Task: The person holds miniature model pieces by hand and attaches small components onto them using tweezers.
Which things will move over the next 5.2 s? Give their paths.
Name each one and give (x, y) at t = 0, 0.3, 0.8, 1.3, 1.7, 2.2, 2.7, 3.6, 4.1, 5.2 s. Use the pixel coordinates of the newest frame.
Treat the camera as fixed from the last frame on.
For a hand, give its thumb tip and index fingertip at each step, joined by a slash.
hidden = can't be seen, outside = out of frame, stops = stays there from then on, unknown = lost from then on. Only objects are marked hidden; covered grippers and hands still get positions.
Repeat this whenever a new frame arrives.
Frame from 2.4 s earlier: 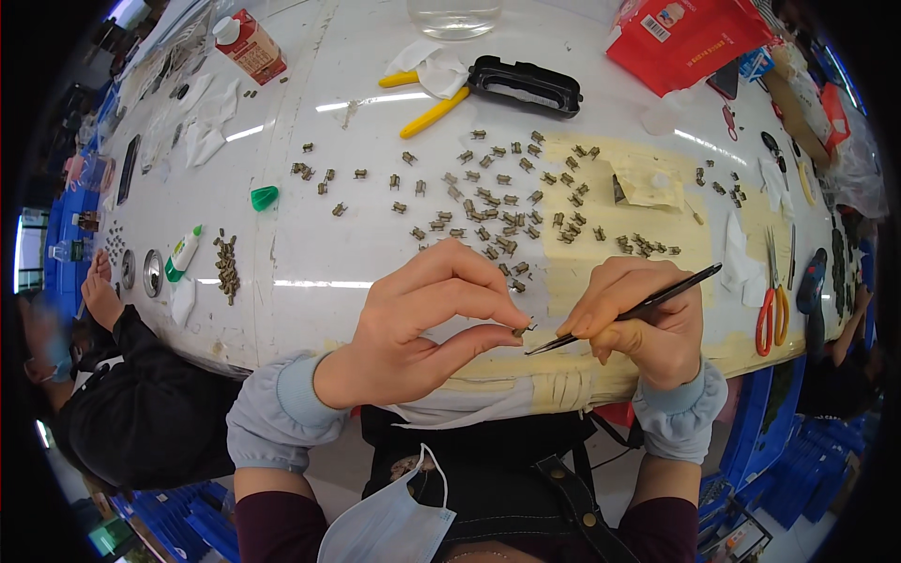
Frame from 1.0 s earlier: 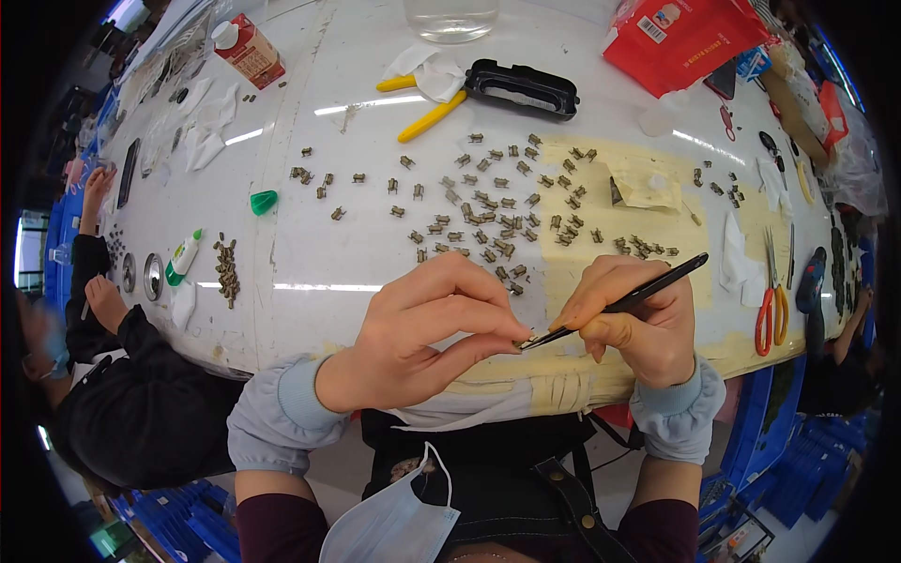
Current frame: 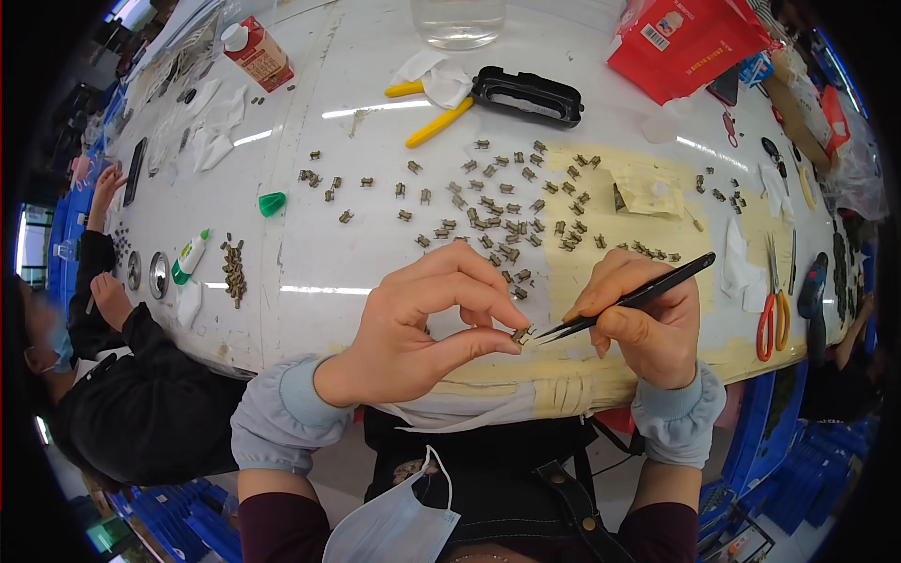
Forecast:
black tweezers: (626, 300) (635, 298) (615, 370) (553, 393) (540, 390) (582, 363) (625, 280) (616, 293) (614, 294) (622, 292)
small olive miniature model piece: (522, 336) (521, 333) (517, 312) (512, 297) (508, 295) (509, 285) (528, 306) (538, 365) stops
left hand: (505, 351)/(512, 326) (504, 350)/(509, 322) (503, 322)/(508, 299) (494, 303)/(499, 285) (486, 300)/(493, 284) (487, 298)/(486, 276) (502, 332)/(501, 286) (514, 377)/(536, 352) (513, 377)/(534, 358) (516, 374)/(528, 352)
right hand: (598, 320)/(586, 304) (611, 318)/(597, 302) (563, 353)/(571, 337) (541, 358)/(532, 343) (551, 362)/(523, 334) (559, 340)/(546, 319) (600, 287)/(587, 276) (589, 314)/(574, 305) stops

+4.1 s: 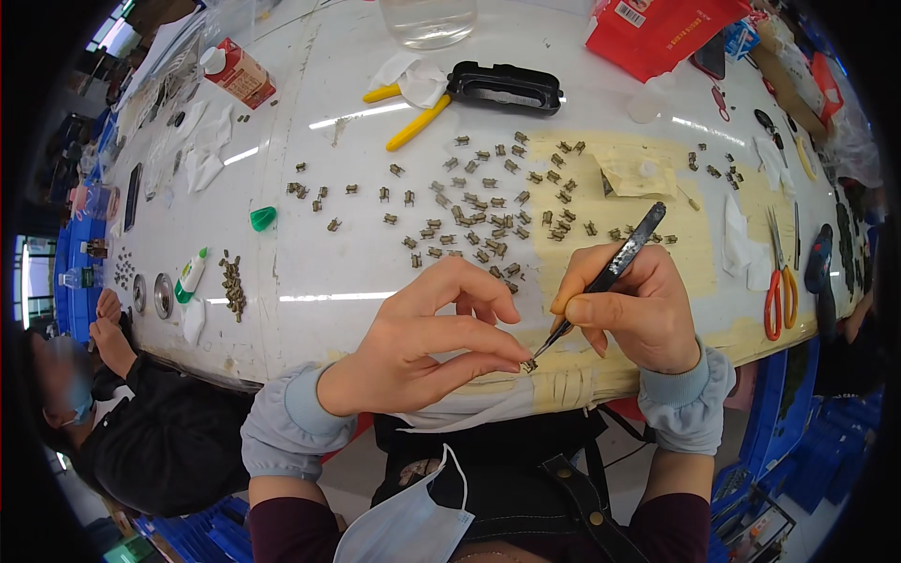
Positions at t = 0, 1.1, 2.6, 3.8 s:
black tweezers: (602, 283) (611, 280) (618, 271) (671, 219)
small olive miniature model piece: (529, 365) (531, 359) (529, 335) hidden
left hand: (506, 374)/(524, 355) (507, 371)/(517, 348) (504, 359)/(515, 343) (498, 359)/(504, 337)
right hand: (576, 308)/(562, 300) (580, 308)/(568, 301) (588, 289)/(576, 280) (634, 226)/(633, 217)

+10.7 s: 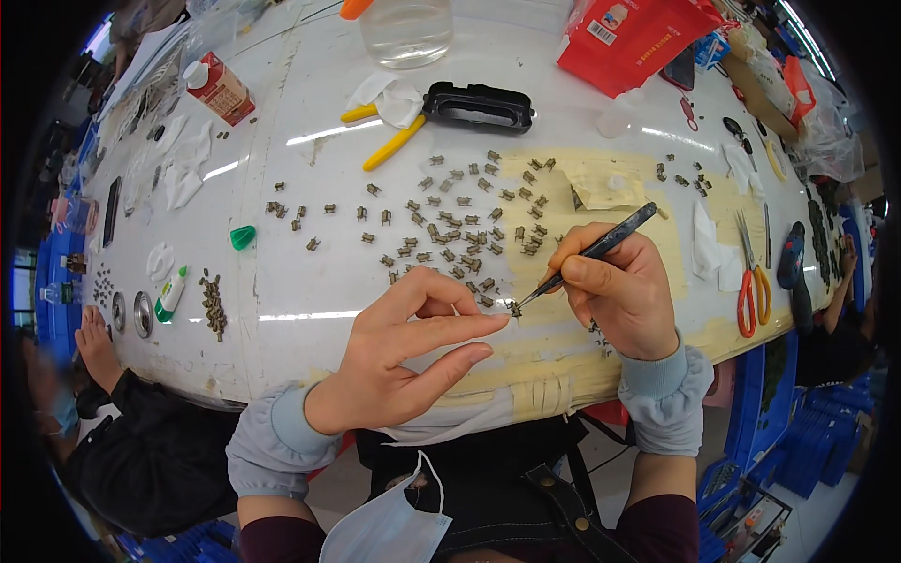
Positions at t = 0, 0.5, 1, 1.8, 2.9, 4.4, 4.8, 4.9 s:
black tweezers: (590, 253) (591, 253) (591, 253) (599, 305) (592, 299) (597, 272) stops
small olive miniature model piece: (515, 308) (515, 307) (515, 306) (494, 335) (500, 335) (521, 315) (516, 312) (503, 309)
left hand: (469, 351)/(496, 322) (471, 354)/(498, 325) (471, 354)/(496, 323) (487, 373)/(487, 309) (487, 368)/(492, 329) unknown

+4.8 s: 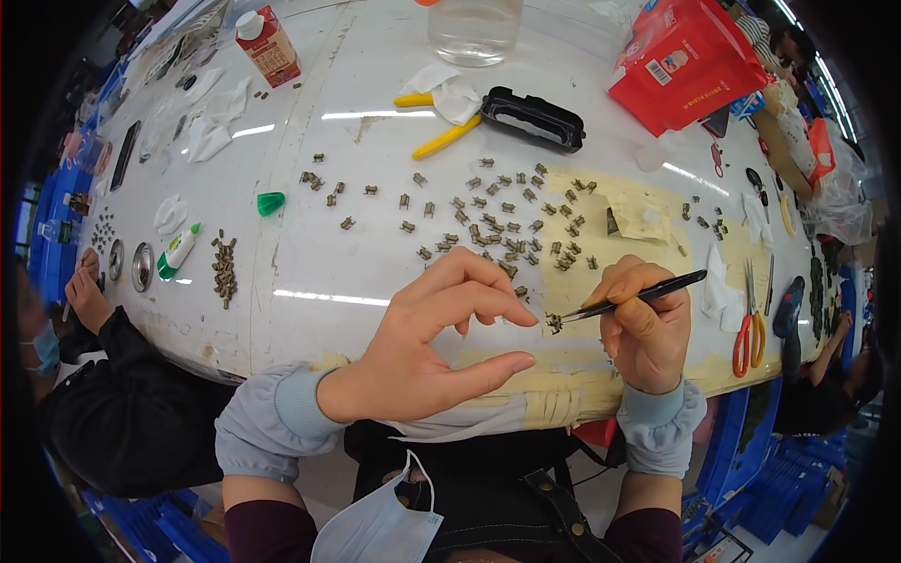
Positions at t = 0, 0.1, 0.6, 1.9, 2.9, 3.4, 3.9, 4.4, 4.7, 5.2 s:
black tweezers: (633, 297) (629, 298) (616, 308) (625, 290) (596, 291) (598, 291) (599, 285) (598, 285) (598, 286) (630, 282)
small olive miniature model piece: (553, 322) (542, 318) (520, 322) (544, 286) (533, 280) stops
left hand: (511, 366)/(528, 319) (509, 361)/(521, 311) (517, 355)/(521, 314) (500, 332)/(512, 280) unknown
right hand: (625, 304)/(608, 294) (612, 305)/(601, 292) (583, 317)/(576, 308) (585, 293)/(582, 283) (562, 289)/(562, 280) (561, 289)/(560, 280) (563, 286)/(563, 276) (562, 286)/(563, 278) (564, 287)/(565, 279) (591, 285)/(590, 274)

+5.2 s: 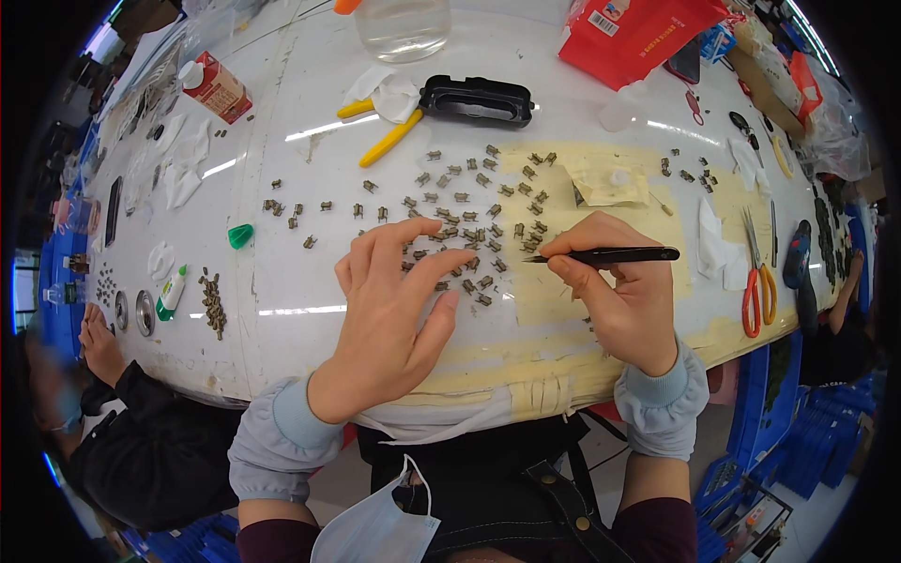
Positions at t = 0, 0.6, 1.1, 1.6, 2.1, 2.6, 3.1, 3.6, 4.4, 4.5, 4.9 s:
black tweezers: (602, 256) (663, 278) (583, 290) (574, 292) (570, 299) (570, 298) (571, 291) (574, 288) (576, 327) stops
small olive miniature model piece: (500, 265) (500, 265) (500, 265) (500, 265) (500, 265) (500, 265) (500, 265) (500, 266) (480, 327) stops
left hand: (437, 301)/(462, 260) (406, 299)/(408, 286) (413, 319)/(390, 337) (397, 306)/(404, 335) (401, 311)/(406, 335) (403, 311)/(409, 334) (423, 328)/(409, 326) (410, 301)/(412, 324) (465, 350)/(480, 308) (465, 349)/(479, 312) (463, 347)/(472, 312)
right hand: (559, 265)/(556, 254) (612, 279)/(615, 260) (543, 286)/(539, 264) (537, 287)/(532, 265) (536, 291)/(528, 270) (539, 290)/(529, 271) (538, 286)/(530, 267) (536, 284)/(528, 265) (530, 350)/(520, 324) stops

